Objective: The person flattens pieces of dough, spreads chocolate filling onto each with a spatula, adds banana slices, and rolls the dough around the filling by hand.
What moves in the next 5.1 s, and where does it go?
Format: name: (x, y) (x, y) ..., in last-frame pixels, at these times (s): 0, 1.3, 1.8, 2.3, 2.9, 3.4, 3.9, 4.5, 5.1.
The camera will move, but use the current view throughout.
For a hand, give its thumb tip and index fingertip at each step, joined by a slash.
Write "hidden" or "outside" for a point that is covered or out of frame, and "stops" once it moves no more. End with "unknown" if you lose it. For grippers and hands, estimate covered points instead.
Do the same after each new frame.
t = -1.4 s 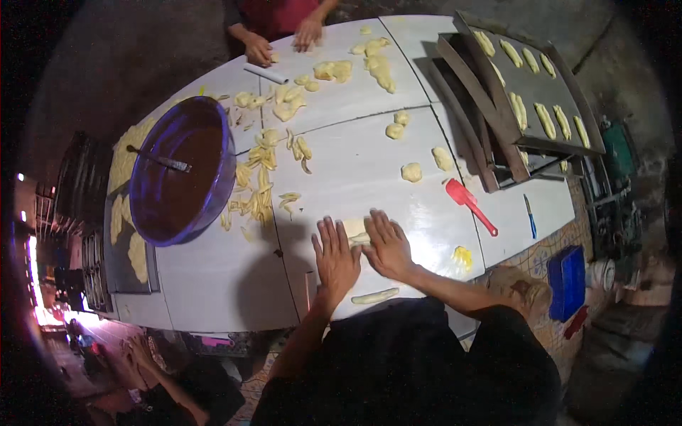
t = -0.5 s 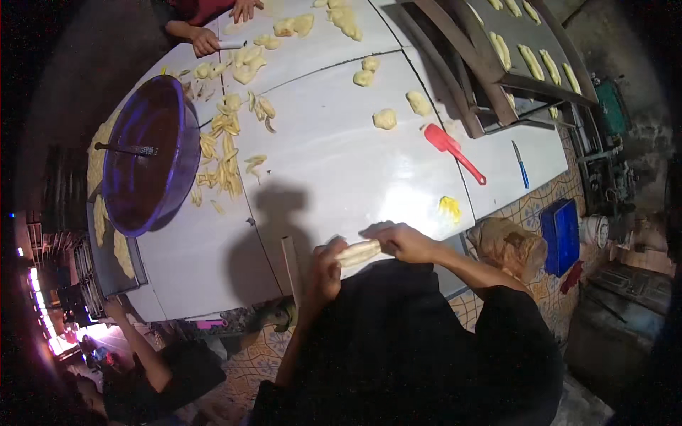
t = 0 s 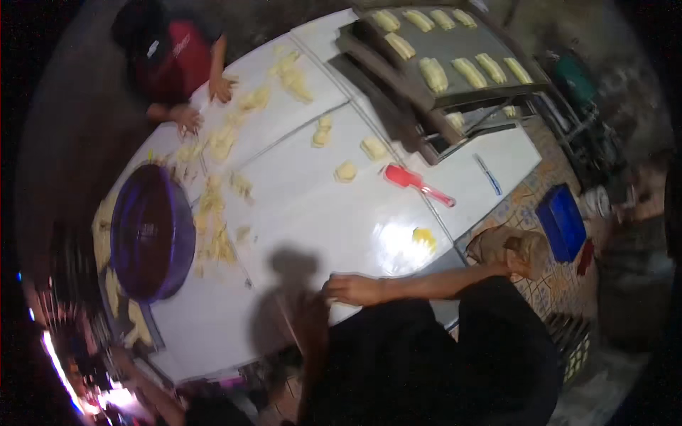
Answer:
round dough piece: (345, 171) (354, 169) (322, 256) stops
white rolling pin: (288, 319) (288, 319) (288, 319) (288, 319) (266, 307) (311, 267) (304, 236) (278, 231) (236, 336)
red spatula: (416, 184) (416, 184) (416, 184) (416, 184) (416, 184) (416, 184) (416, 184) (423, 184) (207, 207)
left hand: (310, 311)/(308, 301) (268, 291)/(255, 282) (318, 257)/(321, 251) (323, 262)/(304, 250) (301, 296)/(271, 294) (310, 283)/(312, 265) (296, 221)/(273, 206) (292, 232)/(285, 204) (288, 316)/(265, 302)
right hand: (330, 306)/(315, 297) (350, 182)/(347, 178) (326, 248)/(318, 235) (339, 248)/(334, 234) (351, 260)/(339, 244) (351, 252)/(345, 241) (328, 218)/(325, 206) (425, 182)/(424, 163) (236, 196)/(223, 194)

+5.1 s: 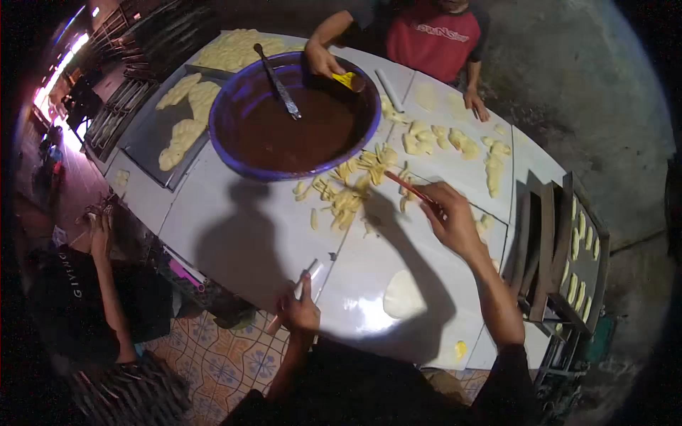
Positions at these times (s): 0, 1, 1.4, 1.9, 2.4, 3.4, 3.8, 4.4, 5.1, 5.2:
round dough piece: (404, 294) (404, 294) (404, 294) (404, 294) (404, 294) (404, 295) (408, 290) (413, 288) (420, 275) (418, 292)
white rolling pin: (295, 296) (287, 295) (284, 298) (287, 297) (289, 291) (338, 309) stops
red spatula: (413, 192) (427, 272) (417, 312) (481, 328) (496, 333) stops
banana slice: (379, 220) (379, 220) (379, 220) (379, 220) (372, 219) (402, 301) hidden hidden hidden hidden
left hand: (306, 297)/(305, 270) (301, 287)/(299, 266) (289, 283)/(290, 264) (307, 277)/(306, 257) (297, 287)/(296, 266) (388, 294)/(394, 284) (388, 287)/(391, 283) (389, 296)/(390, 274) (388, 270)/(396, 250) (375, 284)/(383, 268)
right hand: (421, 203)/(414, 189) (435, 280)/(417, 269) (413, 320)/(415, 305) (477, 309)/(483, 296) (368, 220)/(367, 213) (399, 301)/(400, 292) (412, 294)/(410, 289) (405, 298)/(416, 283) (409, 277)/(408, 266) (407, 295)/(404, 284)

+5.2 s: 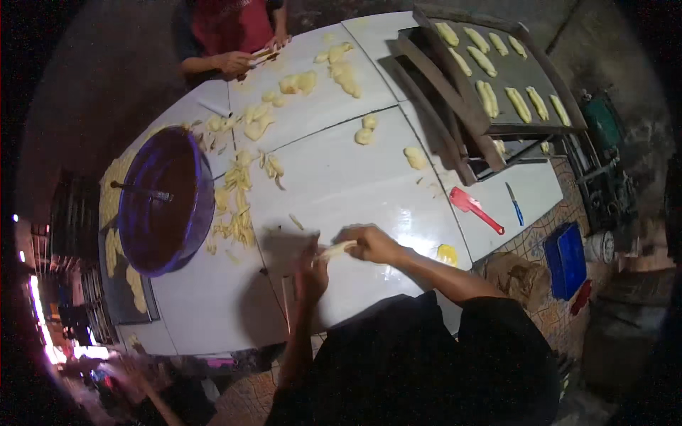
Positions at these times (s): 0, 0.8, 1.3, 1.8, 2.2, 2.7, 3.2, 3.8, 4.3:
round dough piece: (338, 248) (359, 303) stops
oval dough piece: (415, 158) (349, 232) (334, 250) (337, 251) (341, 247) stops
white rolling pin: (289, 307) (289, 307) (289, 307) (290, 320) (332, 267) (326, 225) (316, 225) (270, 324) (270, 325)
red spatula: (475, 209) (475, 209) (475, 209) (475, 209) (475, 209) (475, 209) (470, 201) (198, 200) (185, 218)
left hand: (322, 261)/(317, 242) (343, 254)/(338, 243) (362, 265)/(340, 235) (306, 318)/(287, 307) (331, 272)/(330, 258) (309, 193)/(288, 176) (321, 226)/(325, 194) (286, 309)/(270, 297) (284, 311)/(278, 308)
right hand: (346, 251)/(334, 245) (354, 224)/(355, 212) (358, 264)/(344, 241) (361, 262)/(352, 240) (369, 256)/(361, 243) (341, 198)/(339, 184) (466, 204)/(468, 189) (230, 187)/(220, 183) (195, 215)/(196, 214)

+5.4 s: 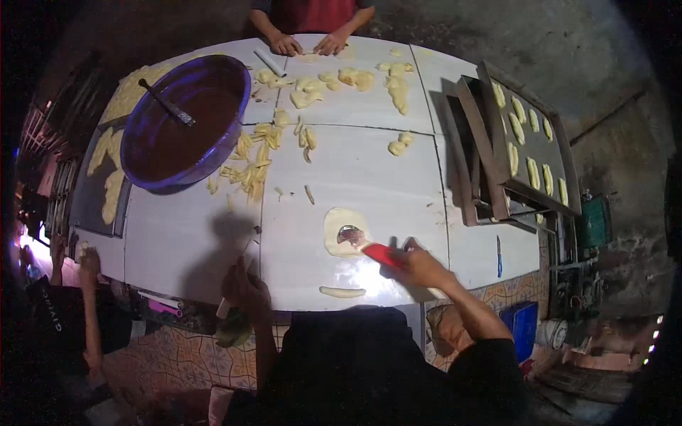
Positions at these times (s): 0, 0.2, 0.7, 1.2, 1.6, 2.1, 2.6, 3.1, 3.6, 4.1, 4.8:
round dough piece: (342, 292) (342, 292) (342, 292) (342, 292) (342, 292) (342, 292) (342, 292) (342, 292) (346, 294) (426, 255) (536, 182)
oval dough piece: (346, 232) (346, 232) (346, 232) (346, 232) (339, 224) (339, 224) (337, 213) (340, 211) (342, 287) (421, 251) (539, 181)
white rolling pin: (237, 279) (234, 282) (241, 273) (240, 266) stops
red spatula: (399, 264) (444, 244) (468, 250) stops
banana slice: (309, 194) (309, 194) (302, 201) (345, 235) hidden hidden hidden hidden hidden hidden hidden
left hand: (245, 276)/(235, 259) (248, 275)/(237, 257) (252, 268)/(241, 253) (310, 256)/(309, 240) (327, 228)/(331, 226) (328, 234)/(328, 226) (326, 180)/(314, 158) (333, 214)/(328, 183) (321, 289)/(328, 275) (314, 288)/(306, 264) (312, 268)/(312, 247)
right hand: (390, 268)/(388, 252) (437, 243)/(434, 227) (306, 204)/(300, 197) (353, 241)/(347, 233) (352, 226)/(348, 220) (351, 232)/(352, 222) (353, 179)/(353, 170) (351, 212)/(352, 197) (370, 293)/(357, 271) (326, 293)/(317, 279) (533, 185)/(541, 169)

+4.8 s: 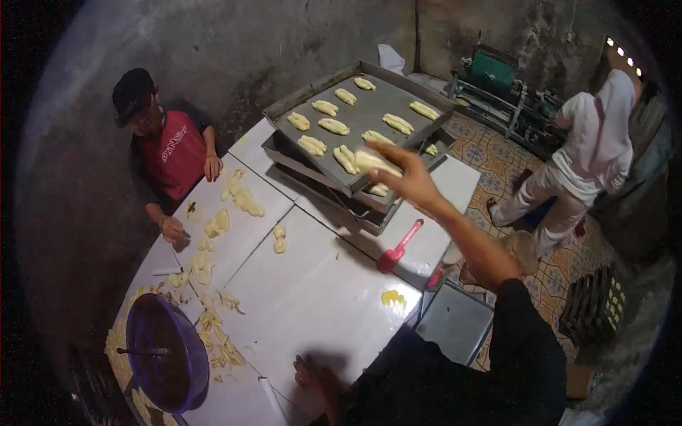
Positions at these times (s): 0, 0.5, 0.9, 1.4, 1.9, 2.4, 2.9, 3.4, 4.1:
round dough piece: (374, 166) (364, 116) stops
oval dough piece: (377, 160) (365, 113) stops
small dough ball: (280, 245) (280, 245) (280, 245) (280, 245) (282, 250) (292, 349) (316, 356) (325, 350) (321, 349)
white rolling pin: (273, 402) (273, 402) (273, 402) (273, 402) (273, 402) (273, 402) (273, 402) (273, 402) (306, 361)
left hand: (325, 365)/(310, 355) (330, 375)/(313, 365) (326, 364)/(310, 352) (318, 384)/(309, 375) (317, 397)/(312, 392) (306, 364)/(294, 354) (307, 350)/(291, 346) (356, 359)/(320, 342) (315, 363)/(307, 353)
right hand: (374, 171)/(372, 146) (376, 115)/(379, 102) (401, 322)/(394, 302) (327, 345)/(316, 325) (292, 261)/(289, 249) (306, 342)/(290, 334) (323, 345)/(313, 335) (341, 348)/(326, 339) (333, 339)/(319, 335)

